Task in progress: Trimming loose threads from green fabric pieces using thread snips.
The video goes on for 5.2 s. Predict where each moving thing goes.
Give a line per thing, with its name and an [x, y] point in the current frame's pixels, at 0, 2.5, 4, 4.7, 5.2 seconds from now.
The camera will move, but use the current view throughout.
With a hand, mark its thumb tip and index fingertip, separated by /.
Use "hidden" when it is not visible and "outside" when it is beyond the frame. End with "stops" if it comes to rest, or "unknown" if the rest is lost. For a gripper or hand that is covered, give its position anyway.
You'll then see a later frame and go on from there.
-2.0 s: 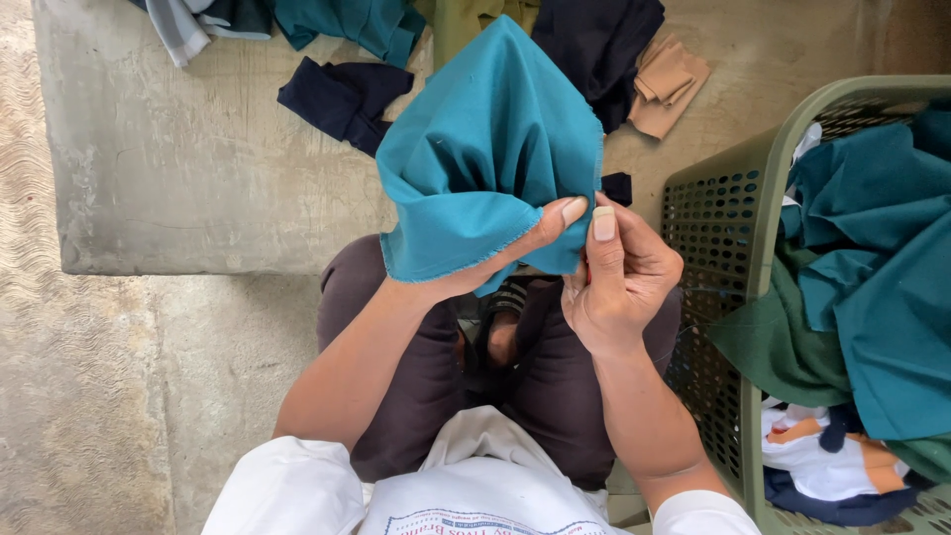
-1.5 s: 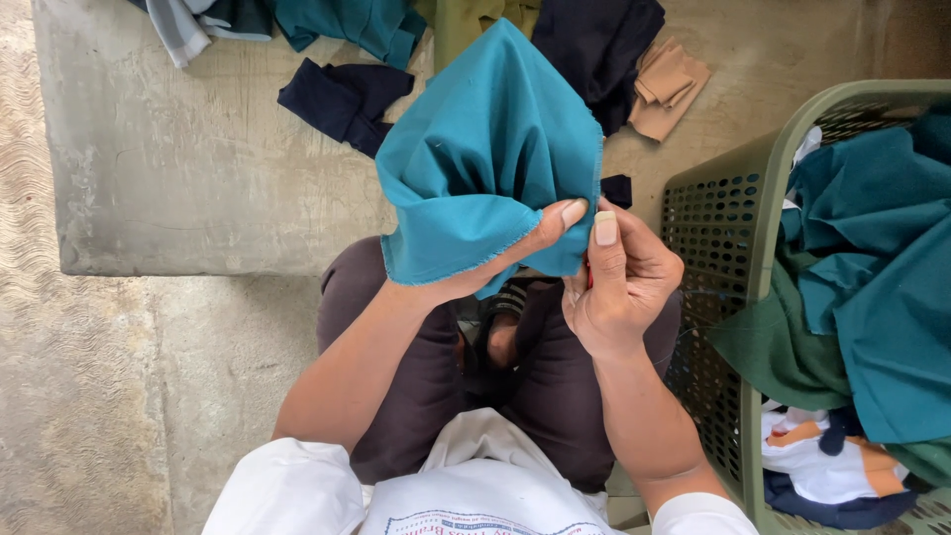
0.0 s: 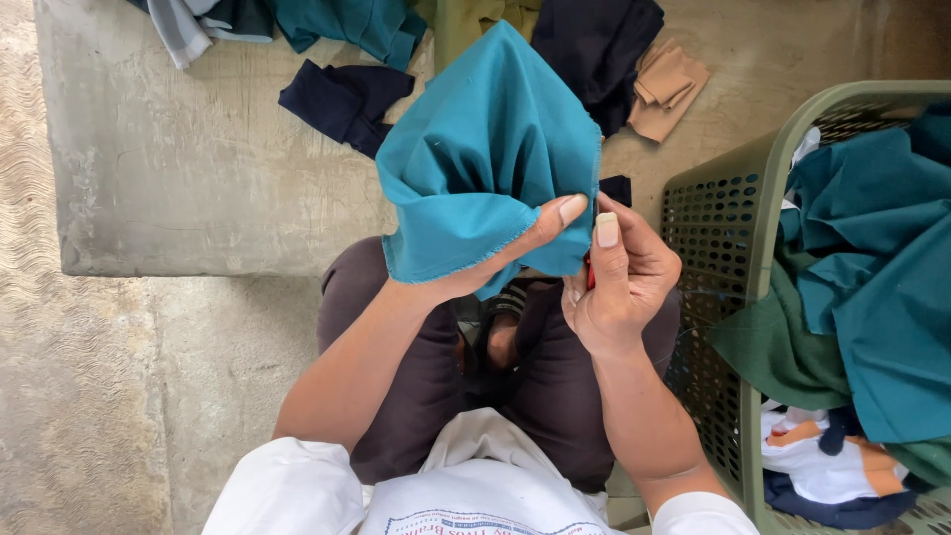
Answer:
teal fabric piece: [489, 159] [502, 168] [496, 172] stops
left hand: [558, 222]/[572, 200] [553, 255]/[593, 223] [519, 208]/[572, 190] [515, 201]/[573, 192] [515, 198]/[570, 188]

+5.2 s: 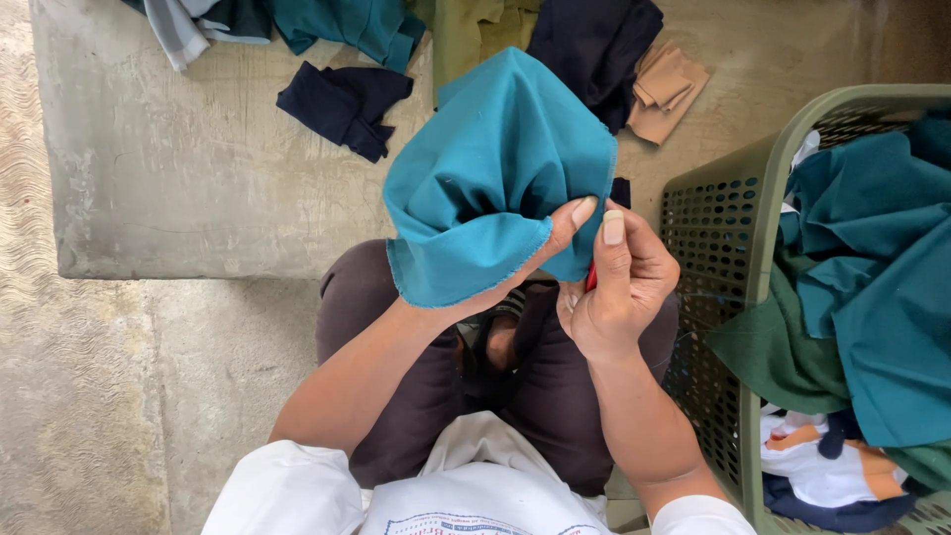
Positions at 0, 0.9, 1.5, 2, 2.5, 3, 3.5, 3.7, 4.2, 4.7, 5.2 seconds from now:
left hand: [512, 199]/[568, 189] [550, 222]/[591, 200] [583, 220]/[570, 224] [552, 225]/[595, 211] [558, 234]/[598, 213] [575, 278]/[601, 235] [577, 251]/[582, 224] [584, 243]/[581, 226] [496, 195]/[545, 179] stops

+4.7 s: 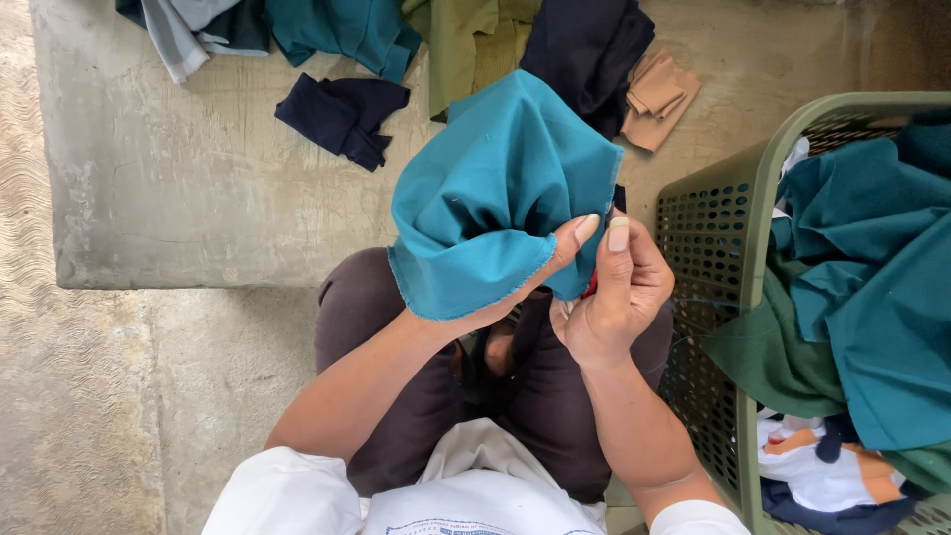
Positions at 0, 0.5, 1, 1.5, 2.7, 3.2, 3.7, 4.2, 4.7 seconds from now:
teal fabric piece: [505, 195] [505, 194] [508, 197] [509, 196] [505, 198] [506, 198] [506, 200] [519, 244] [523, 274]
red-handled thread snips: [596, 273] [593, 274] [596, 273] [595, 273] [596, 278] [595, 282] [593, 281] [652, 259] [749, 307]
left hand: [495, 200]/[541, 189] [498, 200]/[542, 192] [505, 202]/[545, 197] [518, 205]/[552, 203] [549, 220]/[566, 224] [563, 227]/[571, 231] [576, 235]/[575, 241] [597, 268]/[584, 276] [611, 325]/[597, 297]
right hand: [621, 234]/[598, 219] [619, 234]/[597, 223] [619, 235]/[596, 224] [620, 234]/[597, 222] [620, 236]/[597, 220] [616, 239]/[602, 221] [619, 237]/[603, 218] [612, 231]/[610, 219] [722, 275]/[689, 268]

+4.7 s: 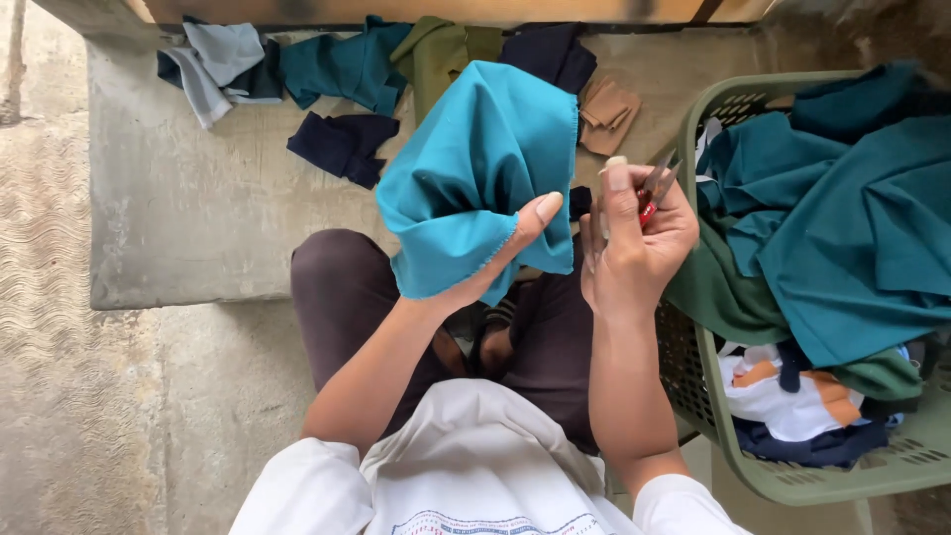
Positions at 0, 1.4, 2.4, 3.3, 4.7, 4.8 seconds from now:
teal fabric piece: [478, 181] [502, 220] stops
red-handled thread snips: [652, 196] [605, 266] [601, 265] [597, 260] hidden hidden
left hand: [546, 208]/[537, 197] [582, 263]/[596, 247] [582, 263]/[600, 246] [575, 268]/[592, 251] [577, 264]/[588, 269] [578, 261]/[589, 269]
right hand: [628, 173]/[606, 177] [622, 254]/[585, 246] [618, 256]/[579, 254] [611, 257]/[586, 236] [615, 247]/[585, 236] [611, 246]/[584, 236]

